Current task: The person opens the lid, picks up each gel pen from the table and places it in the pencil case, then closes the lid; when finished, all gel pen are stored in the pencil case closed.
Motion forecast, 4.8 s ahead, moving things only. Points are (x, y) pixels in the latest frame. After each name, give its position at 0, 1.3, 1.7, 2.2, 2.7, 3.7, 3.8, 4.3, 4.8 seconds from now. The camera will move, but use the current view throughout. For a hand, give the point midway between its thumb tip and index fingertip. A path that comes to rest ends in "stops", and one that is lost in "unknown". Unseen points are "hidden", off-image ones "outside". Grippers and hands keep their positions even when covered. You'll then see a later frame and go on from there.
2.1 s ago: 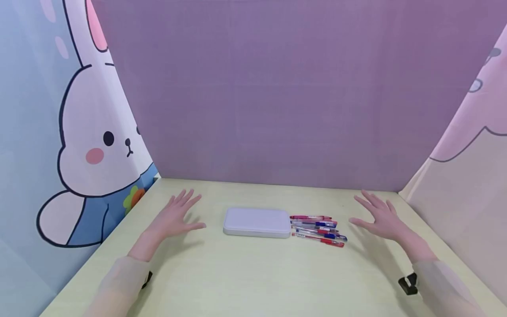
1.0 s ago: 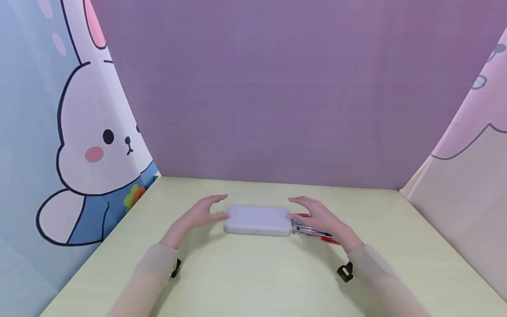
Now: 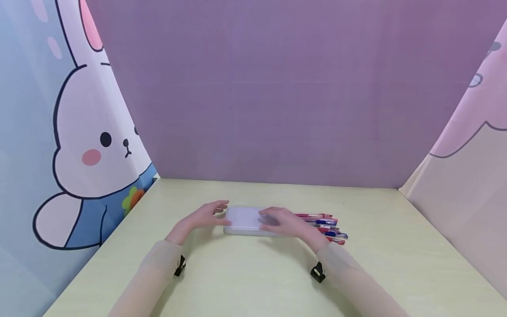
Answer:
right hand: (258, 222) (258, 225) (258, 221) (258, 219) (258, 220) (261, 217) (260, 216) (261, 208) (262, 202)

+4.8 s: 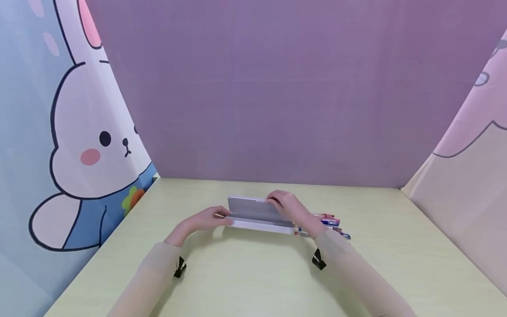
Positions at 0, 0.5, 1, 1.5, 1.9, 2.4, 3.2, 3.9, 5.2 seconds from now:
right hand: (264, 202) (273, 196) (284, 192) (287, 189) (287, 188) (286, 193) (285, 194) (300, 192) (325, 214)

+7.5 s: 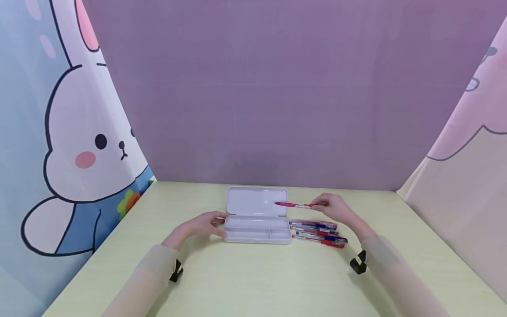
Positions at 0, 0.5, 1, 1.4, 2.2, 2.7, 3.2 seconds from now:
gel pen with dark pink grip: (297, 205) (275, 209) (262, 216) (258, 219) stops
right hand: (310, 208) (288, 211) (274, 215) (271, 218) stops

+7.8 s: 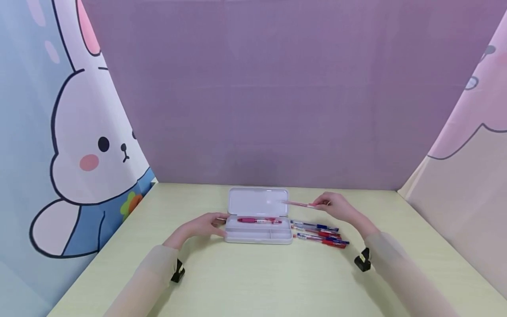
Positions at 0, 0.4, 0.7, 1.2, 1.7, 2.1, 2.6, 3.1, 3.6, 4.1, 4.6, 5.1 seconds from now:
light pink gel pen: (303, 205) (286, 206) (272, 209) (261, 217) (260, 220) (259, 222) stops
right hand: (313, 207) (294, 207) (281, 210) (272, 217) (271, 222) (271, 224) (271, 224) (272, 223) (271, 222) (281, 210) (296, 205) (316, 209)

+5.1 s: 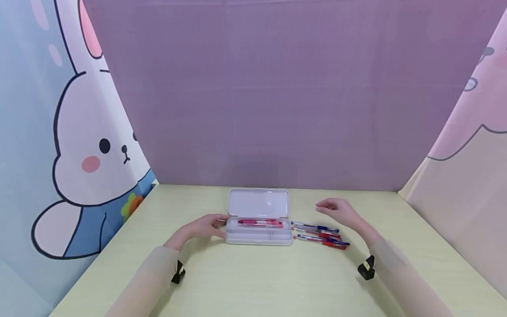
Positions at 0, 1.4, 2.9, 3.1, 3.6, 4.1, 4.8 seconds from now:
clear gel pen with blue cap: (315, 227) (315, 227) (315, 225) (316, 224) (318, 220) (311, 204) (278, 208)
right hand: (316, 208) (326, 227) (329, 228) (330, 228) (333, 224) (326, 208) (293, 210)

